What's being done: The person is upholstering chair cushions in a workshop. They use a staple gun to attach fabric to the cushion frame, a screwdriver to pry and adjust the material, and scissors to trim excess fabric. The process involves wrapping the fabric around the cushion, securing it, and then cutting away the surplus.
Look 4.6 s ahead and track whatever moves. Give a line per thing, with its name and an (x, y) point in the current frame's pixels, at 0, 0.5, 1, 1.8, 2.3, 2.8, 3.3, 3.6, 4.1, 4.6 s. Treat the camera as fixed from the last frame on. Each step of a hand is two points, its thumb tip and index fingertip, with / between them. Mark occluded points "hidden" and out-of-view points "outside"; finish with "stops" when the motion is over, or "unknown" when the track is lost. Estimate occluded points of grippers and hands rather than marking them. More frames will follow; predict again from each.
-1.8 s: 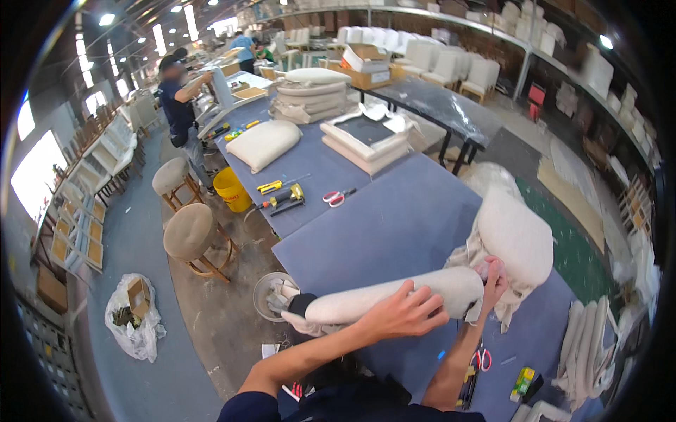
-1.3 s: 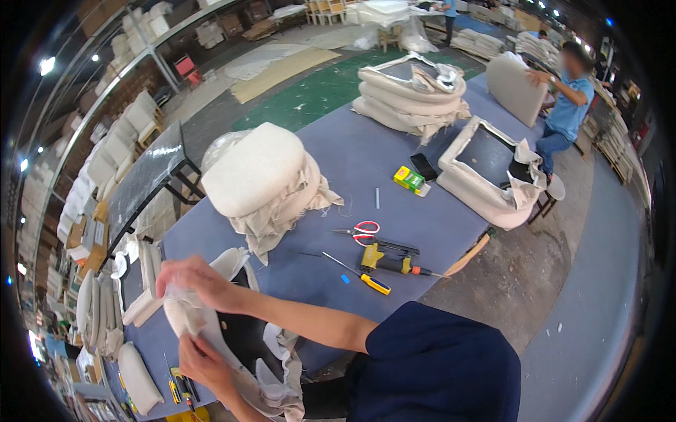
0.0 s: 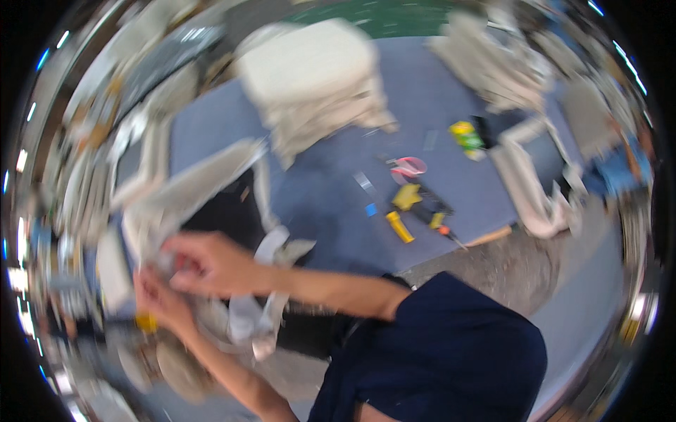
beige fabric-covered seat cushion with black base: (211, 243) (198, 278) (188, 295) (192, 278) (192, 273) (208, 273) (268, 251) (250, 265) (249, 269) (221, 302)
thin black metal tucking tool: hidden hidden hidden (224, 250) (215, 265) (294, 270) (324, 221) (341, 195) (340, 228) (340, 262)
left hand: (144, 281)/(145, 277) (133, 310)/(148, 311) (139, 301)/(151, 299) (151, 281)/(165, 287) (162, 284)/(176, 293) (213, 280)/(200, 282) (288, 191)/(276, 155) (262, 231)/(248, 198) (269, 239)/(253, 212) (210, 272)/(209, 257)
right hand: (182, 280)/(173, 256) (347, 190)/(343, 175) (327, 186)/(328, 182) (222, 275)/(218, 276) (207, 288)/(225, 297) (232, 271)/(248, 286) (300, 226)/(317, 245) (291, 256)/(308, 267) (300, 270)/(324, 280) (274, 306)/(286, 305)

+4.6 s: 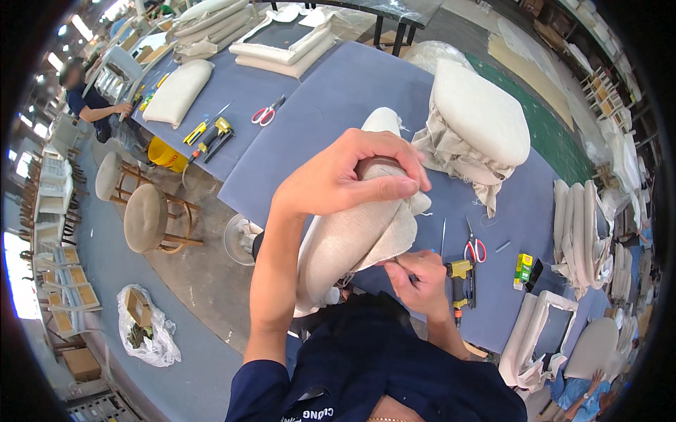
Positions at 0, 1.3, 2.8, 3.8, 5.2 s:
beige fabric-covered seat cushion with black base: (357, 216) (355, 227) (326, 235) (304, 228) (369, 174)
thin black metal tucking tool: (405, 270) hidden hidden (427, 121) (378, 53)
left hand: (410, 195)/(415, 185) (410, 269)/(420, 247) (354, 252)/(353, 226) (376, 195)/(382, 162) (378, 148)/(391, 123)
right hand: (386, 260)/(385, 266) (404, 297)/(403, 291) (345, 289)/(347, 284) (413, 133)/(406, 129) (361, 67)/(354, 65)

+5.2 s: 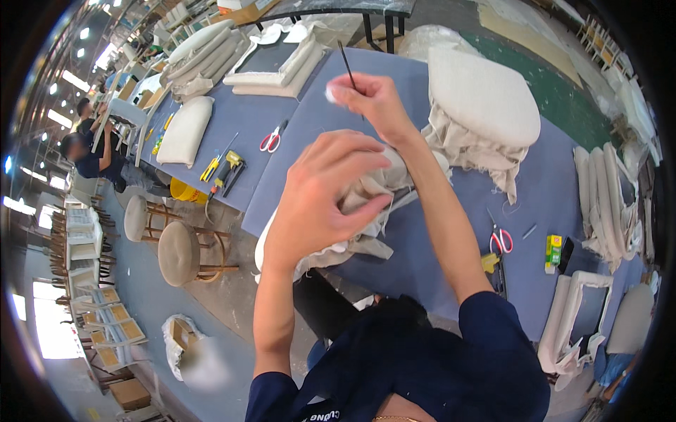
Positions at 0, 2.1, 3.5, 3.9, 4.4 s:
beige fabric-covered seat cushion with black base: (354, 211) (376, 209) (415, 246) (409, 254) (406, 257)
thin black metal tucking tool: (350, 74) (396, 199) hidden hidden hidden
left hand: (359, 182)/(366, 156) (357, 174)/(371, 166) (432, 325)/(454, 293) (431, 330)/(453, 298) (438, 326)/(461, 296)
right hand: (336, 94)/(330, 92) (393, 202)/(393, 197) (442, 304)/(446, 296) (451, 308)/(455, 301) (457, 309)/(460, 304)

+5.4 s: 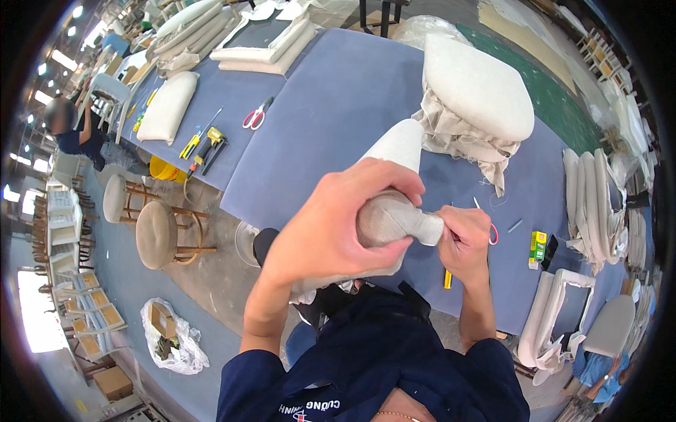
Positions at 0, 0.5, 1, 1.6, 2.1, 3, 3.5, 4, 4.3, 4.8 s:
beige fabric-covered seat cushion with black base: (375, 211) (349, 183) (326, 211) (312, 186) (329, 178) (406, 221) (398, 218) (389, 222) (372, 225) (370, 234)
thin black metal tucking tool: hidden hidden hidden hidden (343, 153) (459, 276) (462, 289) (452, 285) (432, 276) (391, 258)
left hand: (398, 241)/(415, 194) (346, 235)/(311, 167) (331, 246)/(290, 205) (324, 142)/(315, 121) (304, 114)/(305, 122) (458, 212)/(477, 178) (447, 229)/(468, 202) (441, 237)/(455, 208) (423, 247)/(445, 215) (333, 229)/(349, 179)
right hand: (429, 219)/(429, 222) (413, 179)/(417, 181) (423, 134)/(433, 149) (423, 178)/(412, 181) (354, 182)/(350, 158) (448, 247)/(444, 236) (443, 265)/(446, 264) (431, 263)/(434, 262) (433, 271)/(434, 271) (398, 269)/(406, 268)

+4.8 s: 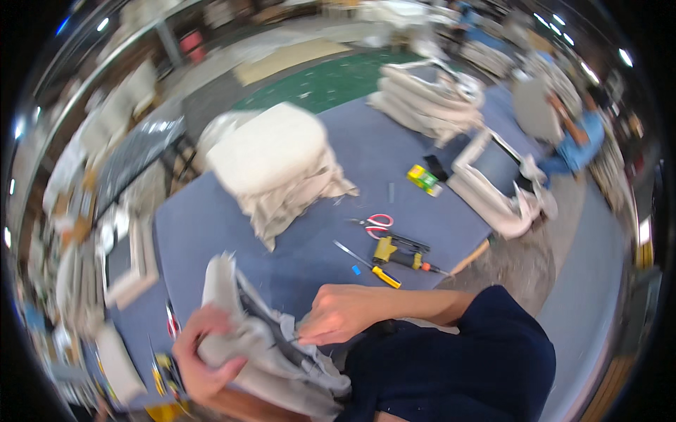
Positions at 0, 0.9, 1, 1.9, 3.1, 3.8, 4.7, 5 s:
beige fabric-covered seat cushion with black base: (264, 343) (274, 311) (274, 308) (252, 313) (245, 269) (264, 293) (246, 295) (243, 305)
thin black metal tucking tool: (297, 339) (355, 277) stops
left hand: (243, 361)/(220, 329) (238, 338)/(177, 333) (252, 362)/(196, 358) (246, 340)/(211, 330) (281, 274)/(240, 250) (255, 236)/(241, 226) (233, 237)/(220, 218) (236, 236)/(220, 213)
right hand: (308, 340)/(316, 332) (224, 275)/(215, 257) (216, 280)/(217, 276) (270, 248)/(271, 237) (258, 230)/(243, 230) (300, 257)/(297, 253) (301, 256)/(301, 261) (396, 263)/(395, 236)

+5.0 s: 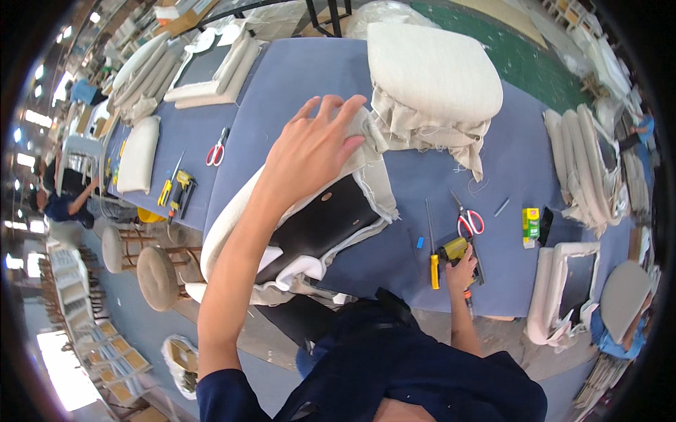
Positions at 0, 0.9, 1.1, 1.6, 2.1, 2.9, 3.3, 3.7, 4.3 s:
beige fabric-covered seat cushion with black base: (306, 216) (300, 240) (300, 239) (315, 233) (304, 229) (309, 242) (309, 226) (296, 238) (309, 237)
yellow and black pneumatic staple gun: (458, 258) (425, 185) (426, 189) (420, 209) (409, 203) (405, 226) (398, 227) (389, 230) (397, 257)
left hand: (358, 138)/(359, 100) (373, 147)/(376, 110) (371, 151)/(380, 112) (366, 161)/(372, 117) (354, 157)/(350, 117) (344, 179)/(356, 122) (347, 165)/(341, 135) (333, 189)/(346, 141) (335, 163)/(337, 154)
right hand: (450, 265)/(471, 245) (409, 185)/(413, 177) (405, 192)/(412, 179) (391, 213)/(400, 205) (385, 207)/(395, 195) (377, 232)/(384, 221) (372, 231)/(379, 222) (364, 233)/(373, 218) (378, 258)/(385, 247)

